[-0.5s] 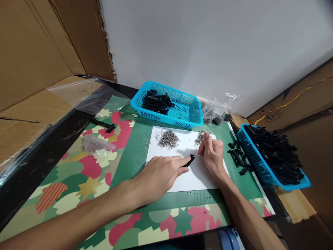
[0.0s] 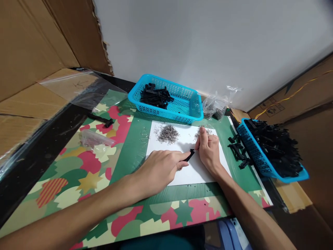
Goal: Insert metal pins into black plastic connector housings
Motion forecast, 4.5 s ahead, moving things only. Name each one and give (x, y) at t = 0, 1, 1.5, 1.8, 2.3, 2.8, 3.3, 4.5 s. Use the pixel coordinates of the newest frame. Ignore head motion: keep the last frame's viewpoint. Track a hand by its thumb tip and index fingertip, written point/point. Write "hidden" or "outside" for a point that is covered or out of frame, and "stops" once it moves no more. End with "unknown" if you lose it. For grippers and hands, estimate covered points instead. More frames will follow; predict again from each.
black plastic connector housing: (189, 156) (174, 132) (195, 147) hidden hidden hidden hidden hidden
black plastic connector housing: hidden hidden hidden hidden hidden hidden (176, 105) (182, 140)
left hand: (185, 163)/(191, 159) (171, 136)/(171, 124) (178, 160)/(194, 143) (173, 162)/(189, 157) (177, 172)/(180, 171) (178, 175)/(181, 174) (177, 176)/(181, 175) (175, 131)/(178, 138)
right hand: (201, 127)/(196, 151) (196, 121)/(197, 132) (201, 144)/(200, 148) (237, 146)/(250, 153) (204, 117)/(208, 124) (174, 119)/(175, 117) (178, 116)/(177, 113) (190, 142)/(188, 141)

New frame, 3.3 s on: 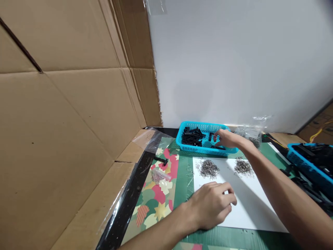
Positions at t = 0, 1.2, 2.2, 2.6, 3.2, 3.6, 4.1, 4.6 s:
black plastic connector housing: (212, 136) (227, 169) (217, 156) (223, 160) (220, 156) (216, 154) (218, 157) (228, 178)
left hand: (231, 207)/(234, 206) (221, 161)/(223, 167) (221, 162)/(220, 165) (227, 167)/(224, 173) (221, 160)/(219, 167) (218, 158)/(216, 164) (221, 162)/(220, 167) (232, 181)/(230, 176)
right hand: (216, 145)/(215, 143) (235, 171)/(232, 170) (227, 162)/(227, 166) (226, 166)/(226, 169) (229, 157)/(226, 162) (234, 160)/(234, 162) (227, 160)/(228, 162) (230, 173)/(237, 177)

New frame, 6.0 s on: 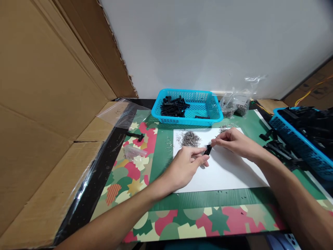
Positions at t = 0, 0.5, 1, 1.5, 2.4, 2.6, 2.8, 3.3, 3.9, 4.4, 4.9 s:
black plastic connector housing: (207, 151) (209, 151) (211, 152) (212, 154) stops
left hand: (210, 155)/(209, 150) (211, 155)/(212, 159) (213, 157)/(212, 169) (212, 156)/(210, 172) (213, 160)/(210, 175) (214, 159)/(210, 175) (213, 158)/(210, 175) (213, 157)/(212, 173) (211, 156)/(209, 172) stops
right hand: (210, 141)/(215, 150) (222, 123)/(216, 140) (213, 125)/(216, 144) (213, 127)/(217, 146) (212, 129)/(217, 147) (215, 128)/(219, 146) (215, 127)/(218, 146) (213, 131)/(215, 148) (222, 125)/(222, 144) (219, 128)/(221, 143) (217, 131)/(221, 145)

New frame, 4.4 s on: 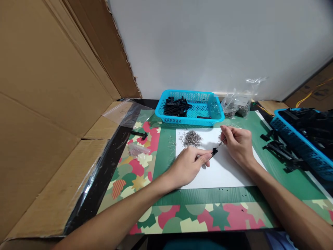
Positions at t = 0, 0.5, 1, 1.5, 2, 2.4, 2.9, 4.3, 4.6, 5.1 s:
black plastic connector housing: (213, 153) (214, 153) (213, 152) (201, 130) (190, 124) (193, 126) (193, 131) (198, 133) (198, 134) (202, 131)
left hand: (212, 153)/(209, 169) (212, 155)/(210, 170) (213, 153)/(210, 169) (199, 134)/(204, 133) (196, 132)/(200, 135) (198, 135)/(203, 137) (202, 142)/(201, 144) (201, 140)/(202, 148) (201, 140)/(203, 149) (202, 140)/(196, 123)
right hand: (220, 127)/(222, 142) (218, 130)/(222, 144) (225, 125)/(225, 141) (225, 127)/(230, 141) (204, 138)/(203, 139) (205, 140)/(202, 141) (205, 142)/(206, 147) (204, 141)/(204, 145) (205, 143)/(204, 147) (211, 141)/(209, 143)

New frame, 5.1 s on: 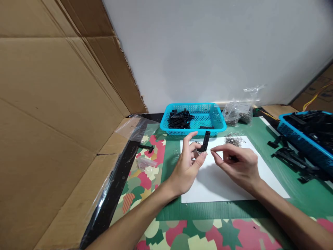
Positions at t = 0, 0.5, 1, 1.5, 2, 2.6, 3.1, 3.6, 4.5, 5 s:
black plastic connector housing: (205, 142) (209, 144) (211, 146) (215, 154) (218, 163) (221, 170) (220, 170) (218, 168) (230, 162) (276, 135)
left hand: (205, 152)/(199, 135) (210, 156)/(208, 138) (211, 156)/(214, 142) (212, 157)/(209, 138) (213, 167)/(214, 162) (217, 172)/(218, 172) (216, 173)/(217, 172) (217, 173)/(217, 173) (215, 164)/(217, 154) (204, 161)/(215, 163)
right hand: (214, 152)/(213, 154) (215, 154)/(210, 156) (212, 156)/(209, 158) (215, 154)/(214, 158) (238, 133)/(218, 144) (217, 139)/(227, 166) (210, 142)/(226, 168) (207, 146)/(223, 167) (234, 163)/(226, 162) (258, 132)/(256, 133)

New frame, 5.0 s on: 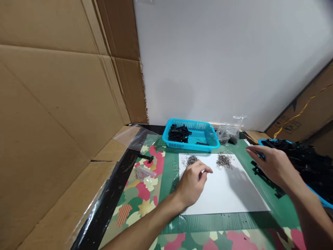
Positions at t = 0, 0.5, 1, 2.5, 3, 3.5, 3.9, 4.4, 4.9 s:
black plastic connector housing: (202, 143) (198, 144) (206, 145) (214, 167) (209, 163) stops
thin metal insertion tool: hidden hidden (219, 142) (240, 160) hidden hidden hidden hidden (231, 160)
left hand: (204, 173)/(214, 176) (204, 183)/(210, 191) (204, 164)/(195, 149) (214, 171)/(214, 171) (209, 166)/(210, 168) (210, 167)/(211, 170) (210, 168)/(211, 170) (210, 169)/(211, 171) (216, 171)/(214, 170)
right hand: (247, 151)/(245, 152) (200, 146)/(199, 146) (209, 142)/(212, 140) (251, 151)/(225, 153) (222, 165)/(223, 169) (224, 167)/(224, 170) (222, 168)/(221, 170) (224, 166)/(225, 170) (220, 166)/(220, 170)

